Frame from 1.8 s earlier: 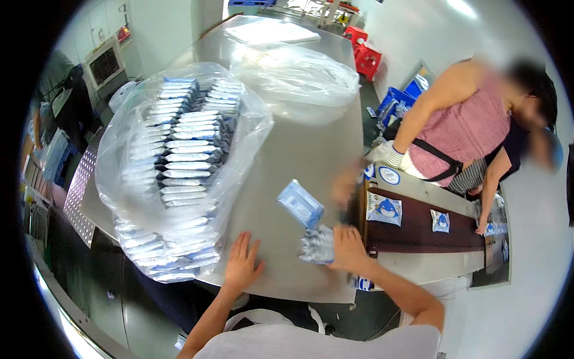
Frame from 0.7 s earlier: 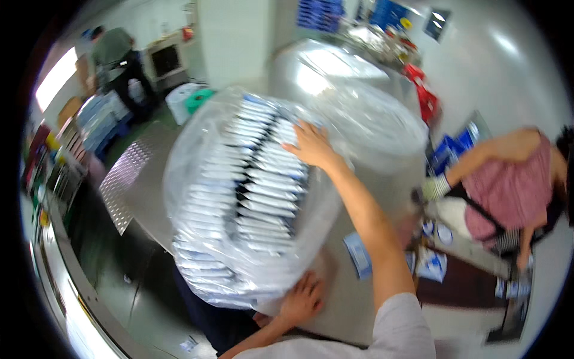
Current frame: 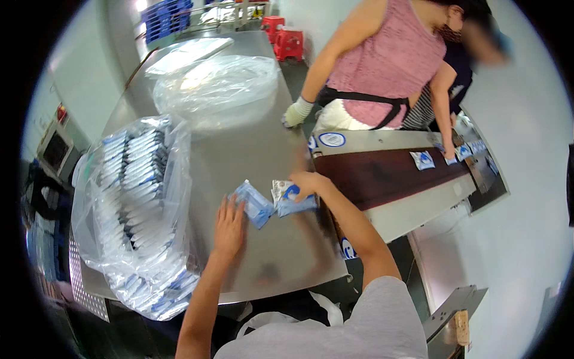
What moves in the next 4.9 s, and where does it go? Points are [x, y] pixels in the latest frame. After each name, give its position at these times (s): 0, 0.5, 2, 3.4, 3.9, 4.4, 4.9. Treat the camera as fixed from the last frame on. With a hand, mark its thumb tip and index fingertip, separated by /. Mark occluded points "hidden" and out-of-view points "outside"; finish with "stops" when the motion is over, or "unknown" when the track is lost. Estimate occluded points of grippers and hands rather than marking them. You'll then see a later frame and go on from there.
large clear plastic bag of packets: [136, 214] [136, 214] [136, 214] [136, 214] [160, 204] [153, 198] [127, 216]
blue-and-white packet: [254, 204] [231, 225] [240, 270] hidden hidden hidden hidden
stack of blue-and-white packets: [294, 197] [290, 218] [264, 179] [248, 163] [205, 116] [120, 108] [119, 127]
left hand: [239, 224]/[238, 205] [242, 229]/[237, 222] [255, 280]/[240, 261] [117, 261]/[121, 252] [142, 129]/[147, 117] [134, 93]/[134, 95] [113, 212]/[120, 189]
right hand: [294, 200]/[290, 184] [280, 226]/[291, 211] [265, 180]/[270, 170] [263, 182]/[262, 158] [213, 104]/[215, 93] [144, 122]/[136, 99] [145, 136]/[138, 118]

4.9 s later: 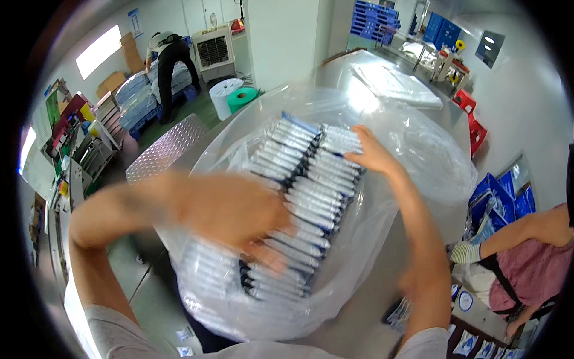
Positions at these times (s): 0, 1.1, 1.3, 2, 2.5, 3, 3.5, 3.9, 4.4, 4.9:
stack of blue-and-white packets: [398, 314] [398, 314] [398, 314] [397, 307] [370, 303] [362, 303] [353, 307] [353, 326] [275, 217] hidden
blue-and-white packet: hidden hidden hidden hidden hidden hidden [384, 331] outside [112, 262] [131, 291]
blue-and-white packet: hidden hidden hidden [418, 340] outside stops
left hand: [274, 261]/[298, 227] outside outside [404, 317]/[399, 307] [378, 312]/[368, 292] [353, 332]/[351, 291] [362, 344]/[347, 312] unknown
right hand: [346, 159]/[350, 131] [486, 313]/[489, 298] [478, 317]/[479, 304] [407, 313]/[396, 313] [394, 306]/[366, 299] [348, 331]/[355, 308] [338, 340]/[349, 317] [342, 347]/[355, 319] [304, 250]/[287, 194] [238, 296]/[223, 267]

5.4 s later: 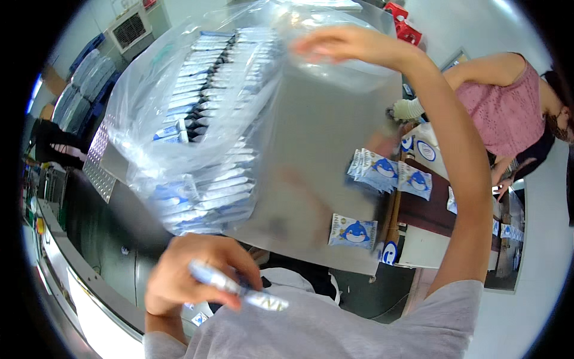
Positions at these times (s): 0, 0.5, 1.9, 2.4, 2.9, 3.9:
blue-and-white packet: [235, 287] [294, 244] [235, 229] [234, 232] [224, 238] [302, 191]
stack of blue-and-white packets: [374, 170] [363, 175] hidden hidden hidden hidden
stack of blue-and-white packets: hidden hidden [366, 174] [366, 174] [366, 174] [323, 173]
left hand: [241, 302]/[233, 283] [292, 234]/[296, 232] [233, 239]/[229, 215] [231, 243]/[231, 221] [222, 245]/[220, 230] [305, 186]/[300, 178]
right hand: [312, 61]/[294, 56] [370, 192]/[369, 163] [186, 93]/[171, 86] [190, 129]/[181, 118] [151, 145]/[143, 125] [316, 196]/[329, 175]

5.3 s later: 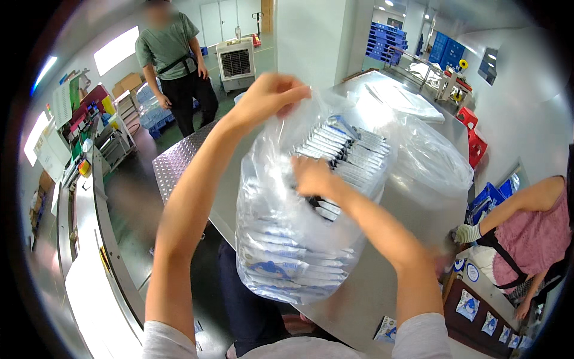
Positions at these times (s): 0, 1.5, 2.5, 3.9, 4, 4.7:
blue-and-white packet: [387, 330] [400, 326] hidden hidden hidden hidden
stack of blue-and-white packets: hidden [412, 285] [362, 284] hidden hidden hidden
left hand: [289, 90]/[290, 95] [387, 336]/[394, 319] [338, 347]/[342, 326] [338, 343]/[342, 340] [346, 333]/[352, 329] [351, 306]/[362, 289]
right hand: [300, 188]/[302, 152] [414, 295]/[413, 282] [360, 306]/[381, 278] [376, 268]/[377, 273] [374, 278]/[375, 282] [361, 290]/[363, 292]

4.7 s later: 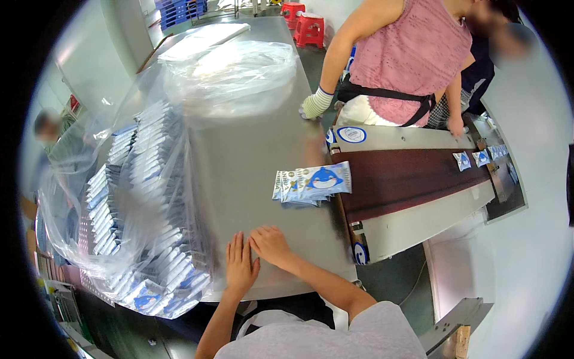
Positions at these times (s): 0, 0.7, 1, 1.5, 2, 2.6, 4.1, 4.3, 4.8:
large clear plastic bag of packets: [130, 206] [130, 206] [130, 206] [130, 206] [130, 206] [137, 228] [130, 215] stops
stack of blue-and-white packets: [307, 185] [307, 185] [307, 185] [307, 185] [291, 214] [179, 89] hidden hidden hidden
blue-and-white packet: [462, 161] [462, 161] [462, 161] [352, 165] hidden hidden hidden hidden hidden
left hand: [257, 260]/[248, 238] [254, 260]/[248, 238] [255, 260]/[248, 239] [258, 261]/[248, 240] [262, 259]/[253, 241] [83, 134]/[69, 119] [260, 265]/[256, 245] [258, 264]/[252, 243] [256, 264]/[249, 243]
right hand: [252, 239]/[256, 238] [263, 237]/[265, 232] [387, 152]/[382, 147] [365, 169]/[365, 156] [305, 229]/[298, 189] [195, 93]/[191, 84] [270, 247]/[274, 245] [261, 247]/[263, 243] [253, 244]/[255, 239]

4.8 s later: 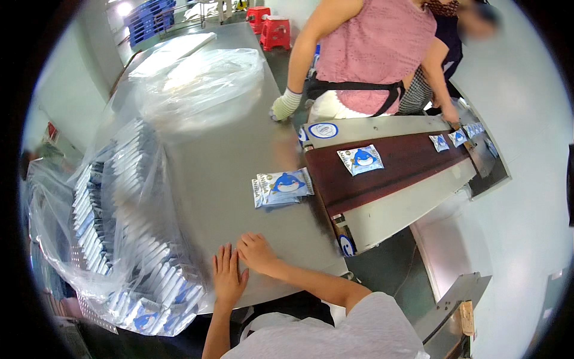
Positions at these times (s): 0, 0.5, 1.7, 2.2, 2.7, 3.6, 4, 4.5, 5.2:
stack of blue-and-white packets: [282, 188] [282, 188] [286, 183] [267, 237] [171, 93] [95, 161] [95, 167] hidden hidden
stack of blue-and-white packets: hidden hidden hidden hidden hidden hidden hidden [259, 190] [295, 175]
left hand: [246, 271]/[235, 250] [248, 271]/[237, 250] [249, 269]/[238, 251] [255, 267]/[243, 249] [78, 226]/[71, 187] [46, 142]/[43, 150] unknown
right hand: [240, 251]/[241, 246] [242, 251]/[244, 247] [309, 172]/[298, 158] [279, 248]/[266, 210] [189, 87]/[174, 85] [87, 177]/[91, 151] [86, 169]/[93, 148] [225, 123]/[220, 110] [314, 173]/[303, 154]

